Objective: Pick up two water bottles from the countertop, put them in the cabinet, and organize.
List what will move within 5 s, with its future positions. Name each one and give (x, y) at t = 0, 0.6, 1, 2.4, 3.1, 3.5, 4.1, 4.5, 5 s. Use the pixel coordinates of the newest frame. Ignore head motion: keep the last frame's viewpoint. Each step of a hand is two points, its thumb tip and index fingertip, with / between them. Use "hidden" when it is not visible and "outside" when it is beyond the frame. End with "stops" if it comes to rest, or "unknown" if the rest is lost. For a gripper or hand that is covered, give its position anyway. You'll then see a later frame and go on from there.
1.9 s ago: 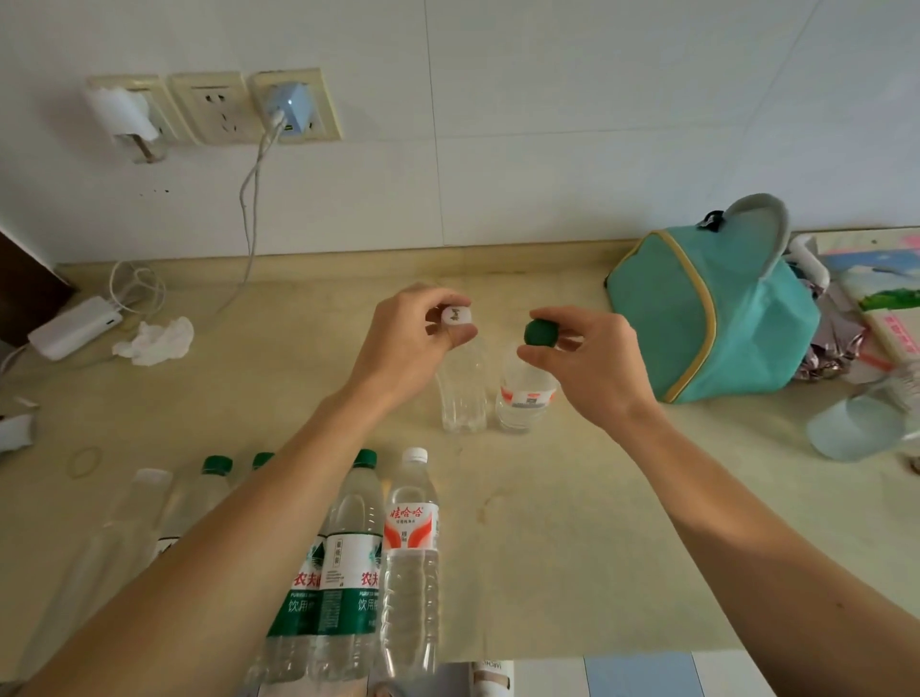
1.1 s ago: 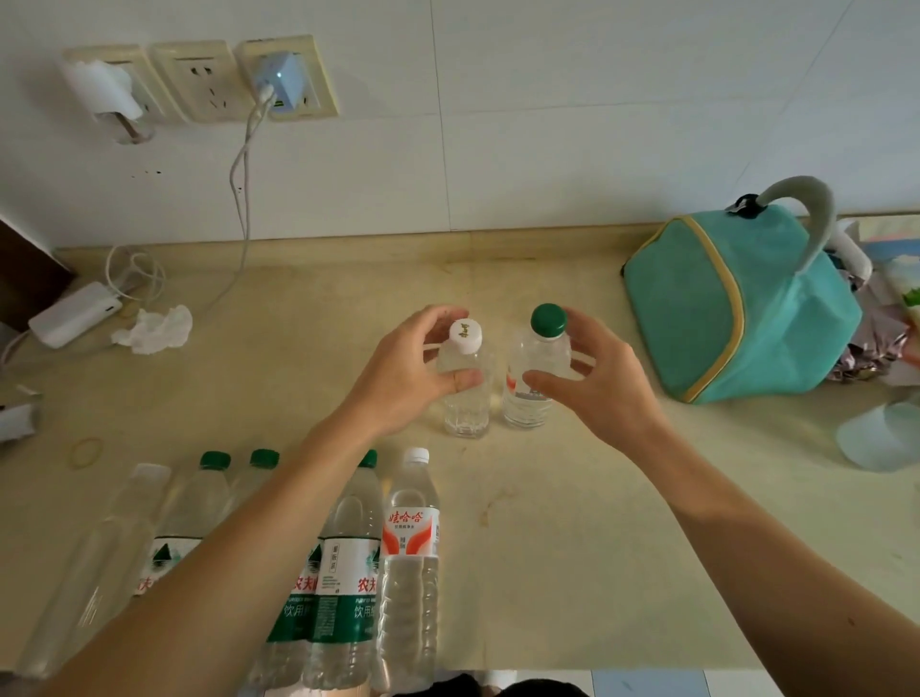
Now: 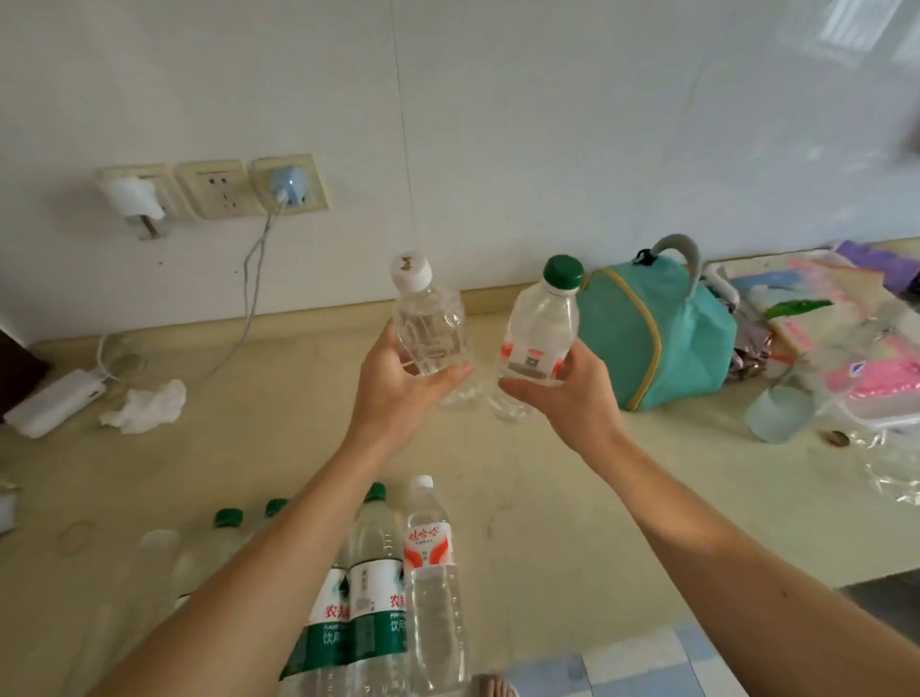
clear unlabeled bottle with white cap: (434, 335) hidden hidden hidden hidden outside outside outside outside
red-label bottle with green cap: (536, 342) hidden hidden outside stops

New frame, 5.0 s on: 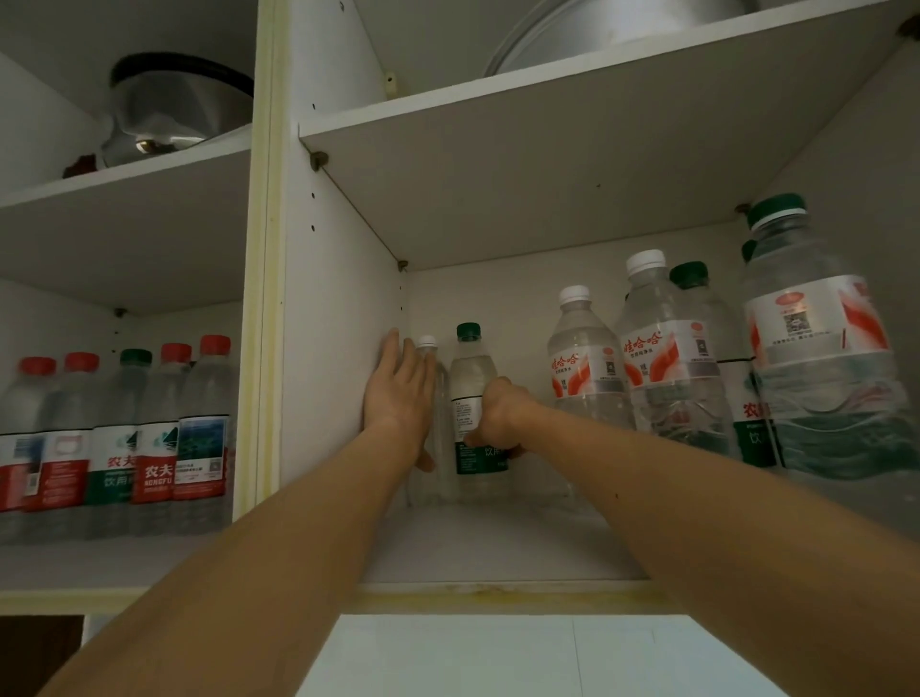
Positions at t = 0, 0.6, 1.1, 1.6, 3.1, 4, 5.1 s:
clear unlabeled bottle with white cap: (436, 424) (437, 421) (431, 425) (422, 408) stops
red-label bottle with white cap: (588, 388) (588, 388) (588, 388) (588, 388) (525, 403) (517, 406) (522, 410)
red-label bottle with white cap: (673, 369) (673, 369) (673, 369) (665, 377) (606, 391) (575, 401) (575, 405)
left hand: (438, 461)/(429, 346) (433, 459)/(430, 348) (460, 454)/(434, 348) (584, 366)/(518, 320) (576, 428)/(510, 326) (536, 455)/(530, 334) (540, 449)/(530, 340)
right hand: (462, 441)/(484, 407) (465, 440)/(487, 402) (503, 412)/(488, 376) (614, 378)/(634, 281) (568, 429)/(571, 392) (559, 437)/(570, 394) (560, 430)/(581, 389)

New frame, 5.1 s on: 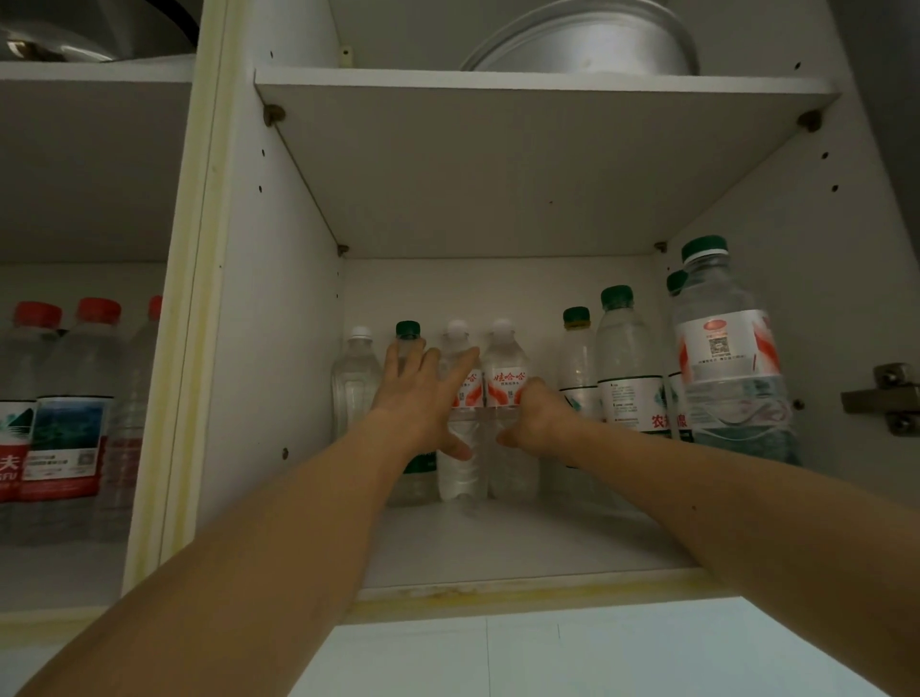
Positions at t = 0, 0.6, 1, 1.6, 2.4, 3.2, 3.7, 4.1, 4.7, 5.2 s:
red-label bottle with green cap: (729, 368) (729, 368) (728, 376) (621, 387) (393, 407) stops
green-label bottle with green cap: (632, 395) (632, 395) (632, 395) (632, 395) (632, 395) (643, 400) (668, 398) (663, 401) stops
green-label bottle with green cap: (680, 388) hidden hidden (737, 394) (712, 392) (738, 392) (730, 390) (732, 391) (716, 397) (716, 399)
left hand: (472, 451)/(471, 342) (505, 376)/(480, 319) (777, 286)/(648, 261) (662, 325)/(594, 282) (430, 372)/(382, 326) (658, 447)/(640, 304) (702, 448)/(667, 314) (646, 409)/(621, 310) (616, 440)/(598, 335) (615, 435)/(603, 335)
right hand: (494, 433)/(515, 394) (581, 338)/(569, 309) (761, 368)/(766, 333) (785, 368)/(740, 404) (730, 464)/(731, 424) (765, 463)/(780, 410) (754, 457)/(769, 408) (752, 461)/(775, 413) (720, 461)/(753, 402) (691, 462)/(653, 325)

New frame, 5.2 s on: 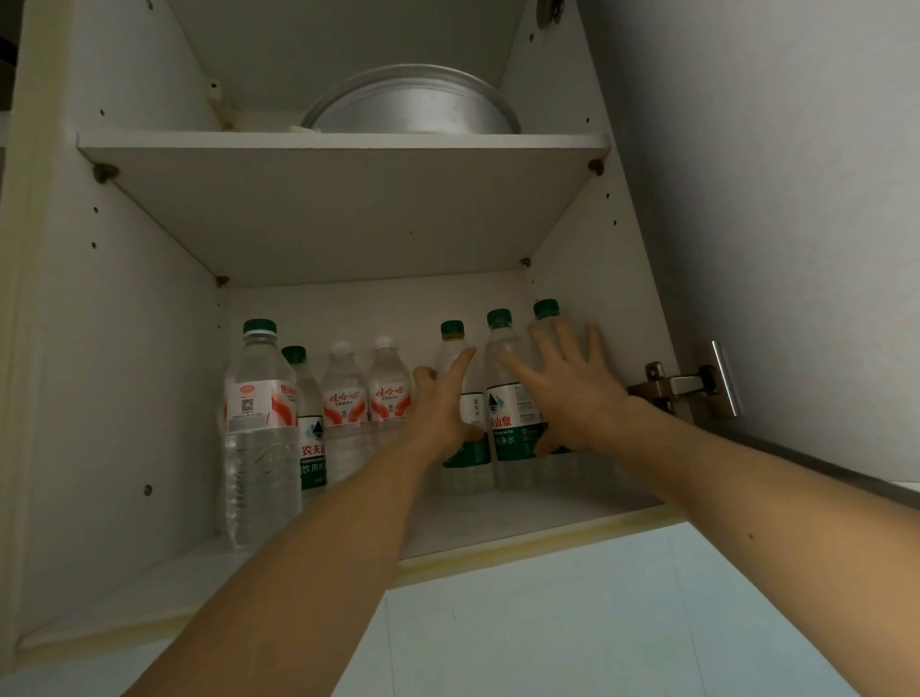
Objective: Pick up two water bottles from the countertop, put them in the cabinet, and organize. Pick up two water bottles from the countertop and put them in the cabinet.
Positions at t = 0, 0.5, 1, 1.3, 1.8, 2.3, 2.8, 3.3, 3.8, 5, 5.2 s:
green-label bottle with green cap and yellowish neck: (461, 411) (439, 414) (439, 416) (438, 417) (437, 416) (438, 415) (438, 415) (438, 415) (438, 415) hidden hidden
green-label bottle with green cap: (512, 404) (510, 403) (483, 408) (480, 412) (480, 410) (481, 409) (481, 409) (481, 409) (481, 409) hidden hidden
green-label bottle with green cap: (558, 397) (560, 391) (560, 391) (560, 391) (560, 391) (556, 394) (533, 401) (523, 405) (518, 402) hidden hidden
left hand: (481, 436)/(468, 348) (458, 452)/(444, 355) (451, 456)/(442, 356) (448, 460)/(438, 360) (448, 458)/(439, 358) (445, 455)/(439, 360) (445, 455)/(440, 359) (447, 453)/(441, 357) (432, 439)/(429, 367) outside unknown
right hand: (536, 453)/(499, 339) (532, 459)/(486, 352) (505, 460)/(463, 363) (497, 462)/(461, 363) (496, 447)/(474, 350) (576, 458)/(519, 352) (550, 458)/(509, 354) (543, 458)/(516, 351) (509, 446)/(508, 371) outside unknown

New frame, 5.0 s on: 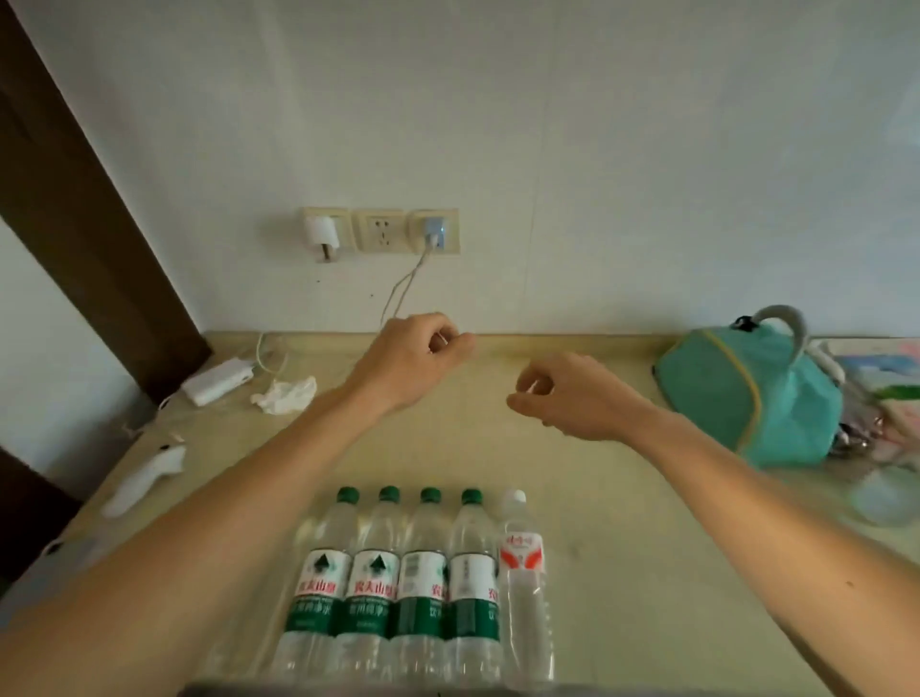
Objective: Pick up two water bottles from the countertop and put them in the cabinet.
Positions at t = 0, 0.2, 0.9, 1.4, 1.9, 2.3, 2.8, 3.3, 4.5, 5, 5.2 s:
green-label bottle with green cap: (473, 583) (473, 583) (473, 590) (490, 491) (486, 462) (487, 457) (486, 459) (508, 338) outside outside outside
red-label bottle with white cap: (525, 582) (525, 582) (524, 585) (538, 480) (538, 465) (541, 461) (540, 468) (602, 359) outside outside outside
left hand: (472, 335)/(460, 350) (475, 445)/(462, 441) (485, 493)/(474, 486) (500, 434)/(501, 408) (489, 435)/(493, 406) (500, 480)/(480, 418) (511, 487)/(476, 446) (532, 381)/(498, 334) outside outside outside
right hand: (505, 395)/(516, 393) (512, 470)/(522, 463) (509, 497)/(515, 501) (538, 435)/(545, 414) (545, 436)/(548, 411) (524, 481)/(547, 432) (522, 506)/(536, 463) (559, 404)/(586, 373) outside outside outside

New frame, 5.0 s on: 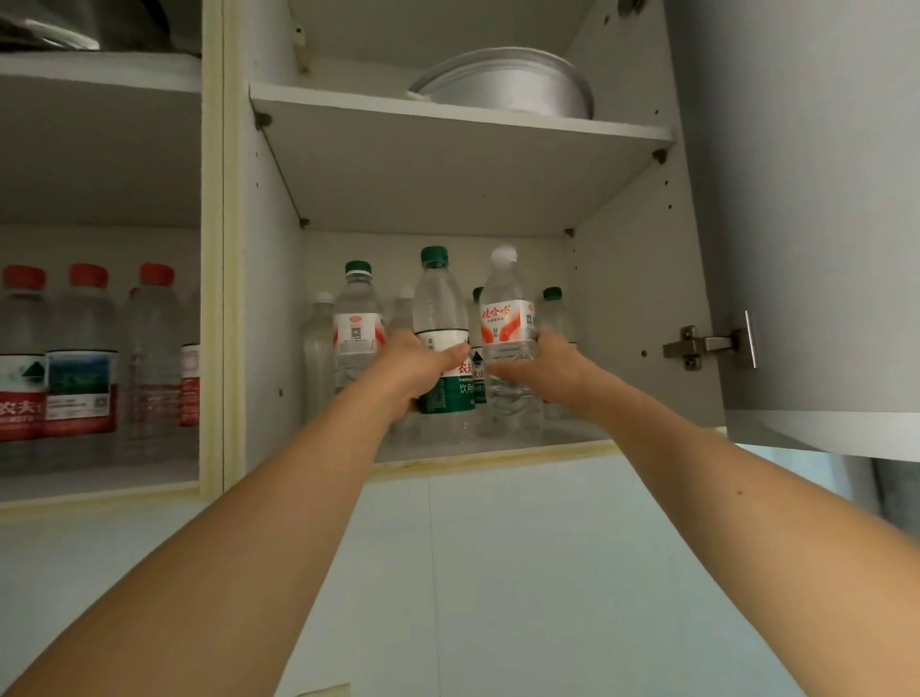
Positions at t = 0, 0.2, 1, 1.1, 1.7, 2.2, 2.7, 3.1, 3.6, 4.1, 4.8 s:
green-label bottle with green cap: (443, 349) (444, 351) (387, 479) (387, 479) hidden hidden hidden hidden hidden hidden hidden
red-label bottle with white cap: (509, 345) (509, 345) (471, 420) (471, 420) hidden hidden hidden hidden hidden hidden hidden
left hand: (469, 347)/(441, 338) (468, 345)/(443, 340) (275, 641)/(280, 644) outside outside outside outside outside outside outside outside
right hand: (488, 366)/(495, 354) (489, 367)/(494, 353) outside outside outside outside outside outside outside outside outside

